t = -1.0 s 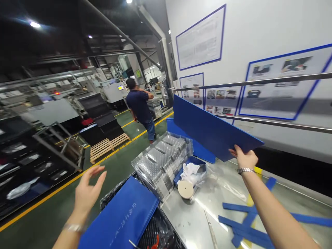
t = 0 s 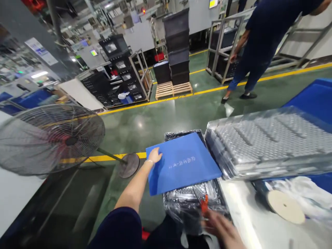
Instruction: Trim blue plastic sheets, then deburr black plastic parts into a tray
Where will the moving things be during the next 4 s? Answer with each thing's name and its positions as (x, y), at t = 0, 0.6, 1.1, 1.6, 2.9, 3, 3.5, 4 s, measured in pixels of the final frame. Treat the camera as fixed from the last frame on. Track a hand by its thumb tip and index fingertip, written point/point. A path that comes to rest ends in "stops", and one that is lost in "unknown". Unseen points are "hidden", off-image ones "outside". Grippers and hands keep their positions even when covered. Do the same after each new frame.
blue plastic sheet: (182, 163) (179, 168) (164, 156) (261, 100) (269, 191) (268, 190) (261, 196) (269, 198)
left hand: (162, 154)/(161, 149) (168, 150)/(167, 145) (151, 136)/(149, 138) (203, 188)/(218, 162) outside outside outside outside
right hand: (216, 215)/(211, 212) (173, 183)/(177, 190) (174, 174)/(178, 178) (206, 159)/(220, 144) outside outside unknown

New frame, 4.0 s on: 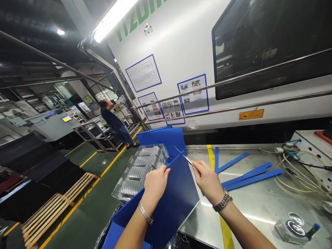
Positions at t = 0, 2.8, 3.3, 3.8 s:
blue plastic sheet: (166, 201) hidden (163, 142) (163, 142)
blue plastic sheet: (114, 237) (114, 237) outside outside

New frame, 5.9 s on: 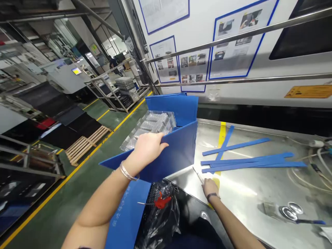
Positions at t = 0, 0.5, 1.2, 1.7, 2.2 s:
blue plastic sheet: (163, 156) (164, 161) (164, 163) (163, 165) (156, 167)
slim metal knife: (208, 171) (218, 156) (194, 130) (195, 132) (191, 157)
left hand: (165, 145)/(159, 143) (169, 138)/(164, 140) (170, 140)/(166, 143) (171, 141)/(167, 144) (170, 141)/(164, 145)

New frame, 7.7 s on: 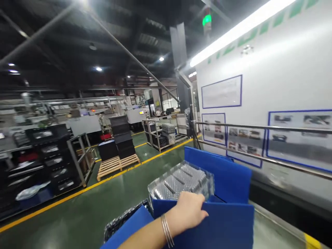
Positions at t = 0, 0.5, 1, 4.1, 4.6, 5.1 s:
blue plastic sheet: (213, 228) (201, 240) (195, 235) (222, 175) stops
blue plastic sheet: (127, 228) (127, 228) (127, 228) (127, 228) outside outside
slim metal knife: hidden hidden (252, 214) outside stops
left hand: (210, 219)/(201, 208) (213, 204)/(209, 205) (211, 204)/(207, 207) outside outside outside

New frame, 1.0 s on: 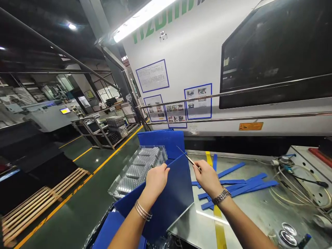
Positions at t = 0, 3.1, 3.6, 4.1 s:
blue plastic sheet: (163, 197) (169, 145) stops
blue plastic sheet: (110, 232) (110, 232) outside outside
slim metal knife: (188, 158) (207, 215) stops
left hand: (166, 168)/(165, 172) outside outside outside

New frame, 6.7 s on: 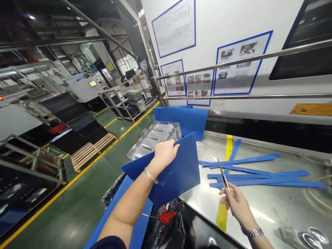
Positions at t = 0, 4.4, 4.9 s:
blue plastic sheet: (169, 169) (168, 116) (168, 116)
blue plastic sheet: (130, 218) (136, 215) (146, 219)
left hand: (177, 146)/(171, 148) (104, 230)/(101, 232) (122, 218)/(118, 214)

